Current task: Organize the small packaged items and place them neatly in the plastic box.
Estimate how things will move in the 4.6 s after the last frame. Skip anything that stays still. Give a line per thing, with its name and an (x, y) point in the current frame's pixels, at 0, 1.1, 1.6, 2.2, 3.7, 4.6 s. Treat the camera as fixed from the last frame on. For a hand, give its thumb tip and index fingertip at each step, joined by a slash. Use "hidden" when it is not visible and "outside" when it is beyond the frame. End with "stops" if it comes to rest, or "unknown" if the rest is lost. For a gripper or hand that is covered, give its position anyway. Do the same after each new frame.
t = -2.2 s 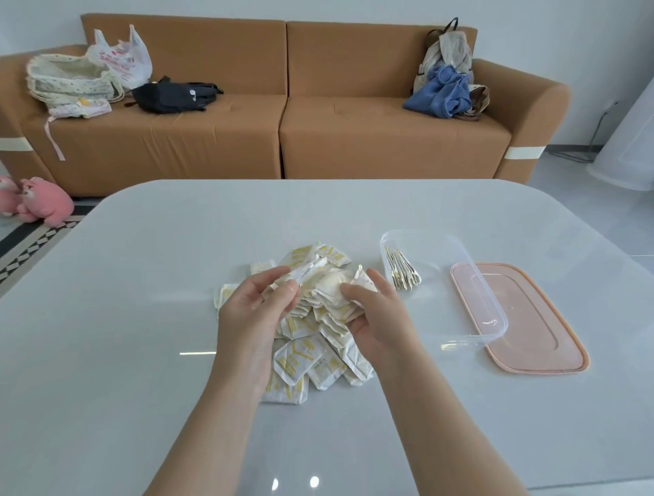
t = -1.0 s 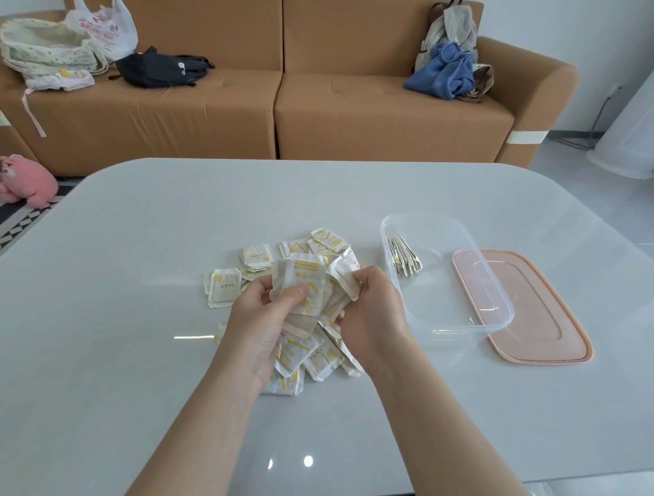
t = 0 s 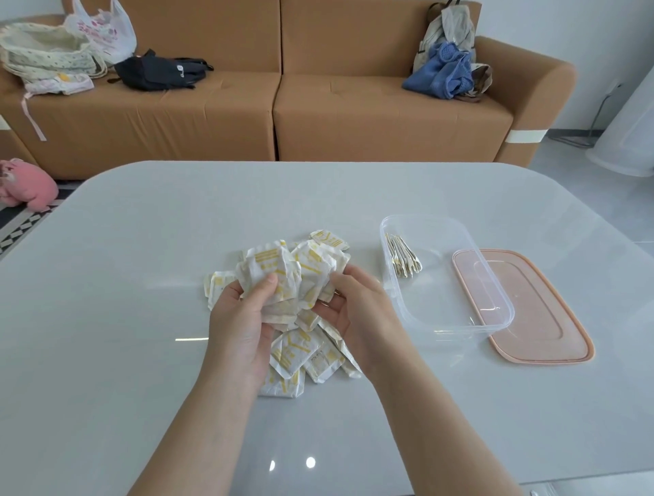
bunch of white and yellow sachets: (291, 276) (290, 287) (300, 277) (293, 287) (313, 281) (318, 281)
left hand: (276, 275)/(276, 269) (283, 272)/(283, 277) (254, 278)/(260, 274) (252, 270)/(254, 283) (281, 271)/(293, 273) (285, 272)/(315, 277)
right hand: (329, 285)/(312, 270) (286, 309)/(293, 294) (315, 294)/(310, 273) (309, 310)/(308, 287) (336, 282)/(325, 265) (329, 285)/(318, 274)

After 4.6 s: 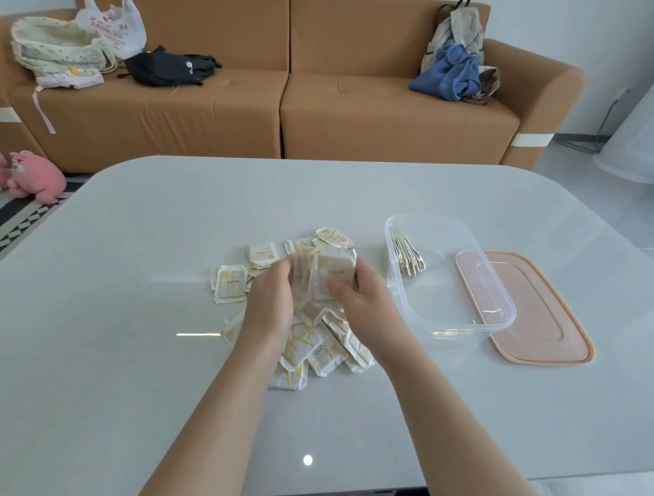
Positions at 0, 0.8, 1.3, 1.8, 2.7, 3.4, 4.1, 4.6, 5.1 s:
bunch of white and yellow sachets: (324, 276) (329, 285) (325, 286) (328, 286) (325, 281) (328, 281) (373, 233) (433, 232) (421, 251)
left hand: (292, 266)/(321, 272) (300, 275)/(322, 257) (296, 265)/(309, 259) (298, 266)/(317, 259) (300, 256)/(328, 249) (284, 247)/(305, 240) (278, 276)/(291, 267) (270, 281)/(286, 272) (270, 280)/(286, 271)
right hand: (334, 281)/(324, 269) (329, 297)/(335, 271) (326, 297)/(333, 293) (326, 298)/(330, 291) (329, 293)/(334, 285) (332, 289)/(336, 276) (373, 244)/(387, 257) (442, 240)/(449, 241) (432, 245)/(438, 255)

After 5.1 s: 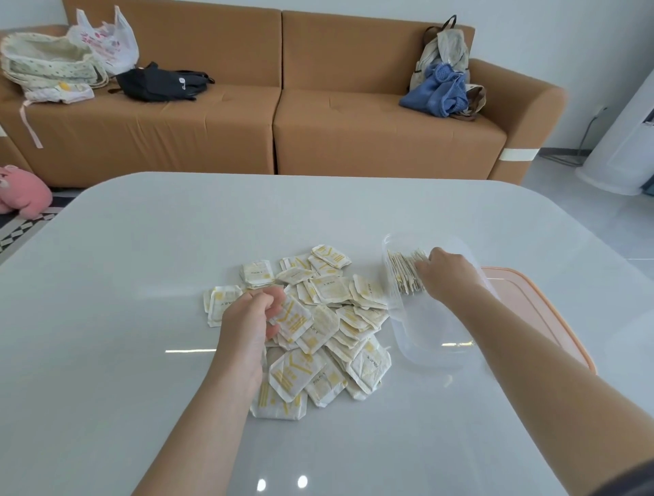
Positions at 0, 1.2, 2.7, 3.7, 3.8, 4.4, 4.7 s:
bunch of white and yellow sachets: hidden hidden (331, 295) (354, 320) (354, 320) (325, 293) (322, 299)
left hand: (267, 302)/(283, 293) (299, 335)/(279, 282) (294, 308)/(299, 302) (335, 299)/(344, 284) (329, 290)/(333, 289) (293, 291)/(298, 291) (303, 306)/(292, 293)
right hand: (429, 262)/(436, 273) (304, 318)/(315, 277) (343, 293)/(330, 297) (367, 320)/(363, 310) (368, 321)/(364, 309) (342, 300)/(332, 295) (332, 297)/(320, 306)

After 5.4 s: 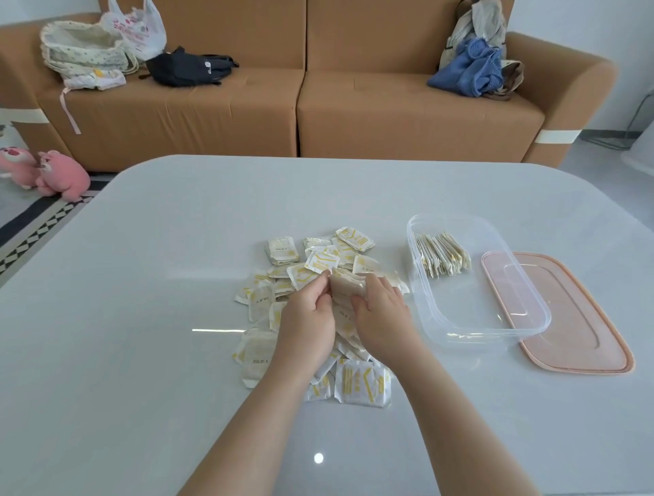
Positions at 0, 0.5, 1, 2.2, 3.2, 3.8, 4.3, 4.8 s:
bunch of white and yellow sachets: (346, 291) (359, 284) (480, 229) (474, 255) stops
bunch of white and yellow sachets: hidden hidden hidden hidden (365, 269) (360, 272) (351, 275) (347, 285)
left hand: (323, 292)/(339, 269) (330, 292)/(355, 269) (335, 284)/(346, 264) (327, 382)/(299, 292) (332, 275)/(342, 283) (330, 278)/(333, 268) (309, 277)/(310, 292) (325, 294)/(331, 295)
right hand: (356, 295)/(355, 288) (371, 282)/(367, 286) (500, 220)/(506, 242) (351, 374)/(356, 294) (375, 273)/(368, 273) (360, 275)/(349, 278) (355, 278)/(343, 282) (349, 288)/(341, 296)

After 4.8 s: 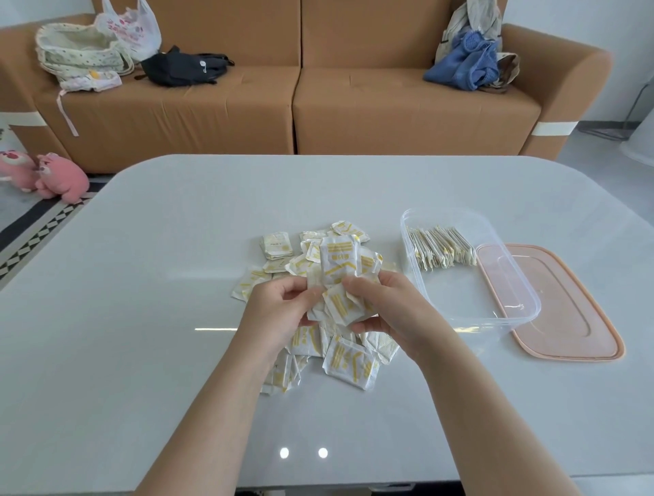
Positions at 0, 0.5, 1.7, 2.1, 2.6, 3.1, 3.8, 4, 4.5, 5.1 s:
bunch of white and yellow sachets: (340, 278) (327, 290) (327, 278) (331, 272) (345, 278) (343, 278) (483, 221) (482, 218) (479, 230) (473, 246)
left hand: (318, 288)/(325, 288) (311, 274)/(316, 275) (297, 268)/(303, 267) (291, 268)/(297, 262) (332, 276)/(339, 269) (323, 275)/(326, 289) (337, 274)/(346, 257) (342, 273)/(354, 255) (354, 274)/(370, 260) (328, 353)/(322, 294)
right hand: (342, 281)/(334, 289) (325, 294)/(325, 294) (344, 282)/(345, 276) (359, 273)/(355, 269) (347, 274)/(348, 278) (353, 279)/(345, 268) (501, 217)/(500, 224) (502, 220)/(501, 226) (483, 248)/(469, 246) (367, 297)/(370, 273)

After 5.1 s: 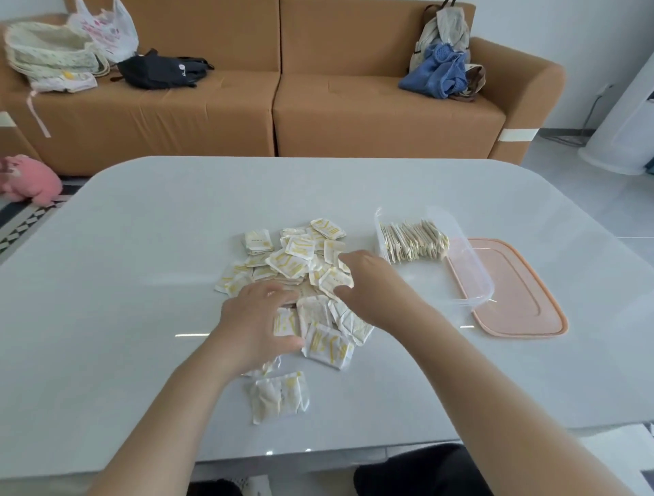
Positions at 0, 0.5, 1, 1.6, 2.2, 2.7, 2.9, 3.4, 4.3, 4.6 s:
bunch of white and yellow sachets: (315, 332) (303, 307) (309, 259) (319, 262) (295, 253) (308, 257) (310, 256) (311, 253) (324, 252) (321, 257)
left hand: (306, 337)/(300, 284) (301, 335)/(292, 287) (265, 249)/(269, 246) (308, 257)/(301, 246) (276, 252)/(269, 240) (291, 260)/(286, 247) (302, 260)/(295, 251) (292, 249)/(286, 243) (299, 248)/(304, 250) (304, 260)/(305, 256)
right hand: (341, 284)/(344, 264) (327, 325)/(323, 279) (344, 259)/(333, 249) (326, 265)/(324, 254) (306, 268)/(303, 269) (316, 265)/(312, 263) (319, 263)/(316, 260) (317, 259)/(321, 254) (333, 252)/(328, 246) (323, 258)/(314, 248)

